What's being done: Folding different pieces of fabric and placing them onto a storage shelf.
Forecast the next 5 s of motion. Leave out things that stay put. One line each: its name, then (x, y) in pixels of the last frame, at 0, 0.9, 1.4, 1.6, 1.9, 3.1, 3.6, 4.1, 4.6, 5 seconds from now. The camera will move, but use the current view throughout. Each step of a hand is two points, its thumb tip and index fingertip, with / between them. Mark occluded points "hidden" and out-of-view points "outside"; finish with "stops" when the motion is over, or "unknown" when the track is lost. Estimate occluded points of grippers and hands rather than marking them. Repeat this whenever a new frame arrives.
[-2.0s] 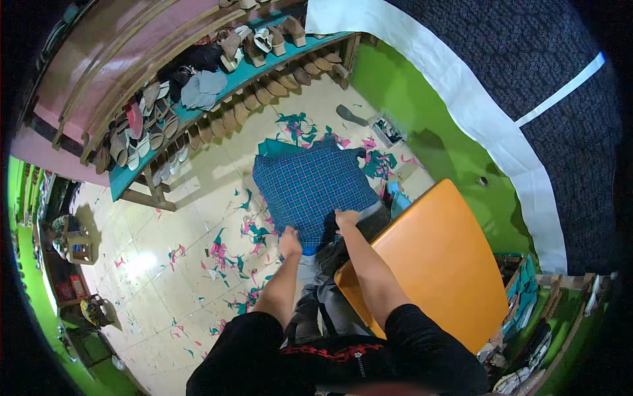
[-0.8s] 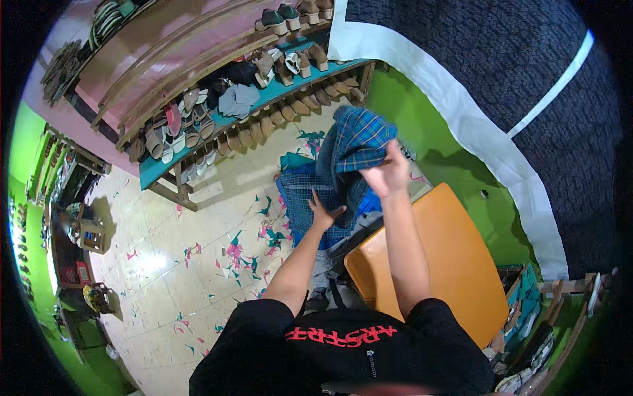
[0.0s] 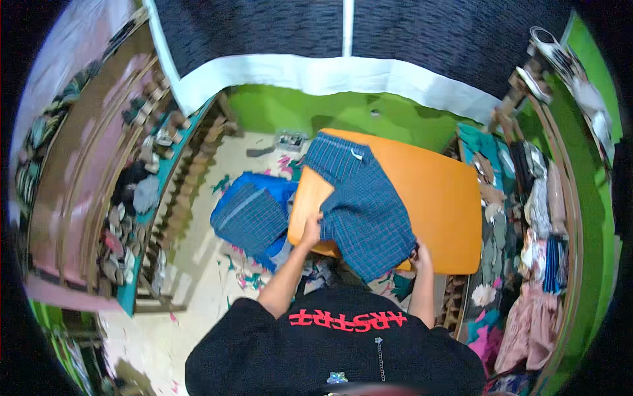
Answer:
long blue plaid fabric: (364, 210) (396, 207) (402, 209) (402, 211) (397, 209) (375, 199) (383, 202) (375, 201) stops
left hand: (323, 216)/(329, 215) (407, 220)/(409, 208) (373, 220)/(365, 224) (358, 210)/(359, 212) (343, 209)/(345, 211) (333, 194)/(321, 184) (372, 223)/(360, 201) (358, 223)/(347, 193) (364, 221)/(351, 196) (376, 234)/(366, 211)
right hand: (418, 237)/(413, 238) (464, 231)/(462, 226) (443, 230)/(456, 217) (433, 229)/(441, 211) (429, 232)/(439, 216) (401, 216)/(409, 200) (426, 225)/(439, 217) (405, 238)/(418, 226) (413, 236)/(418, 235) (412, 243)/(418, 242)

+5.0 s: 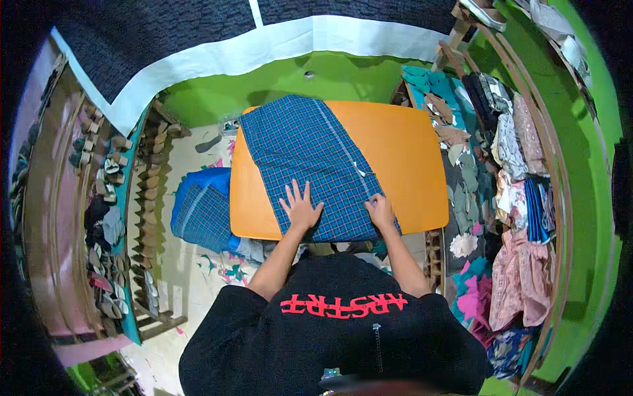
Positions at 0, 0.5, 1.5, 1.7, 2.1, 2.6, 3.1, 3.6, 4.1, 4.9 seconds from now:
long blue plaid fabric: (315, 170) (313, 176) (320, 222) (318, 232) (311, 233) (303, 185) (297, 161) (295, 162) (300, 167) (309, 176)
left hand: (322, 205)/(306, 183) (295, 228)/(272, 234) (296, 292)/(299, 290) (297, 295)/(299, 288) (273, 267)/(248, 245) (243, 170)/(247, 165) (256, 169)/(247, 170) (263, 209)/(257, 212) (263, 210)/(264, 211) (280, 236)/(281, 240)
right hand: (367, 205)/(373, 202) (383, 210)/(392, 203) (362, 271)/(357, 269) (359, 283)/(357, 279) (378, 270)/(372, 250) (368, 144)/(362, 141) (343, 134)/(344, 138) (339, 176)/(347, 176) (354, 173)/(361, 173) (372, 199)/(373, 203)

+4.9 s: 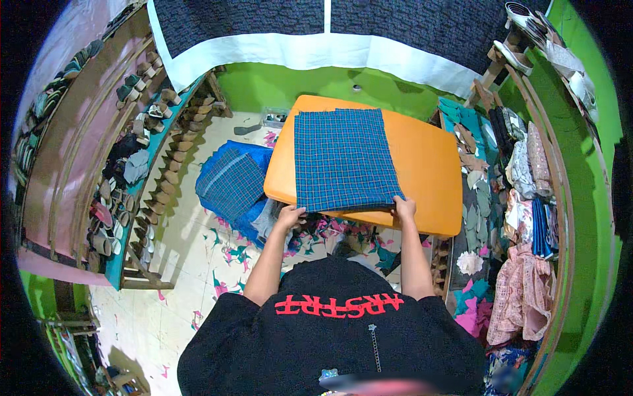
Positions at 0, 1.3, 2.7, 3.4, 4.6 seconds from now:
long blue plaid fabric: (345, 161) (342, 154) (371, 152) (386, 140) (371, 185)
left hand: (305, 209)/(304, 214) (308, 166)/(293, 174) (360, 158)/(358, 159) (369, 138)/(372, 132) (358, 185)/(352, 182)
right hand: (395, 197)/(396, 201) (362, 161)/(369, 146) (385, 167)/(394, 159) (402, 150)/(407, 140) (375, 197)/(398, 191)

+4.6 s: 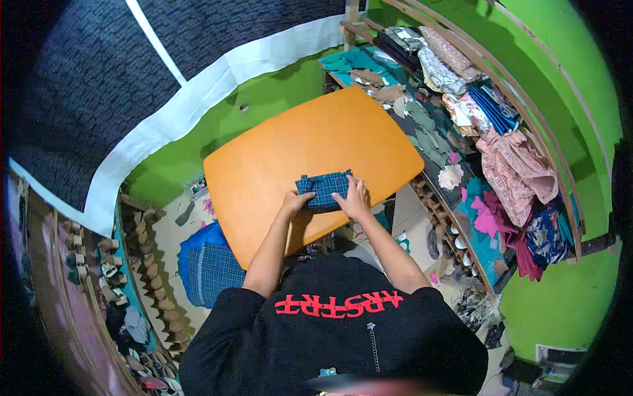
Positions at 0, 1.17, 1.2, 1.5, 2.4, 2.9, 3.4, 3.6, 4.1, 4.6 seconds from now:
long blue plaid fabric: (324, 189) (481, 152) (486, 154) (499, 157) (492, 111) (497, 100) (504, 105) (506, 103) stops
left hand: (313, 197)/(307, 197) (475, 110)/(474, 95) (483, 108)/(480, 88) (498, 116)/(496, 93) (496, 124)/(500, 112) (497, 127)/(501, 110) (496, 125)/(500, 112) (496, 122)/(499, 112) (481, 105)/(485, 98) (444, 117)/(446, 114)
right hand: (336, 197)/(351, 176) (487, 158)/(489, 153) (491, 160)/(494, 156) (504, 168)/(502, 163) (509, 111)/(507, 115) (506, 104)/(504, 107) (512, 106)/(511, 119) (509, 114)/(516, 116) (503, 116)/(515, 117) (473, 126)/(481, 120)

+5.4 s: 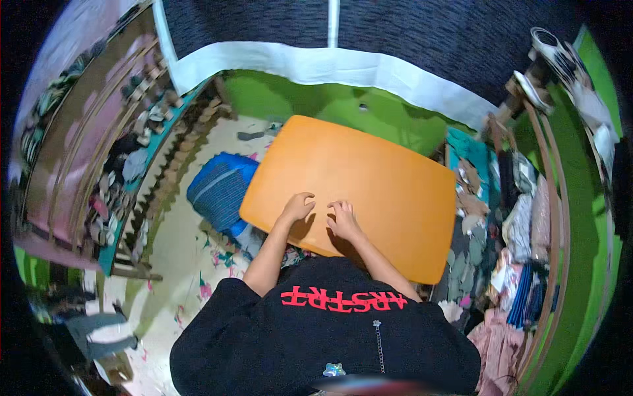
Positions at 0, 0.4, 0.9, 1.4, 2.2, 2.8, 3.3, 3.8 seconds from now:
wide blue plaid fabric: (218, 196) (218, 196) (218, 196) (217, 196) (186, 116) (325, 177) (328, 175) (335, 185)
left hand: (314, 204)/(312, 195) (263, 211)/(255, 199) (252, 225)/(251, 229) (231, 217)/(245, 222) (233, 159)/(230, 155) (297, 196)/(293, 188) (309, 188)/(304, 189) (325, 186)/(326, 188)
right hand: (330, 220)/(331, 207) (279, 216)/(277, 199) (251, 193)/(254, 189) (252, 191)/(254, 191) (287, 174)/(284, 178) (358, 212)/(376, 211) (331, 191)/(341, 187) (350, 182)/(353, 180)

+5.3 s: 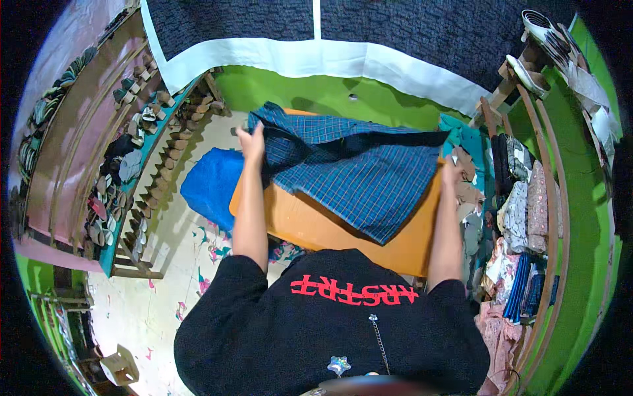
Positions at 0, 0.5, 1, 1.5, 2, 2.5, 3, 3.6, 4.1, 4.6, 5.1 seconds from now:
wide blue plaid fabric: (351, 168) (343, 158) (345, 160) (339, 176) (346, 182) (335, 187) (342, 188) (328, 182) (341, 185) stops
left hand: (258, 124)/(241, 124) (330, 212)/(323, 184) (321, 200)/(321, 190) (344, 227)/(340, 219) (272, 191)/(256, 188) (246, 206)/(245, 204) (264, 153)/(259, 152) (233, 135)/(230, 137) (270, 145)/(258, 134) (270, 141)/(267, 132) (259, 141)/(257, 141)
right hand: (446, 153)/(454, 156) (370, 218)/(386, 202) (386, 220)/(399, 205) (374, 224)/(367, 211) (362, 229)/(376, 216) (359, 217)/(367, 202) (374, 206)/(391, 195) (375, 206)/(391, 195) (375, 196)/(392, 188) (368, 187)/(381, 173) (363, 201)/(371, 189)

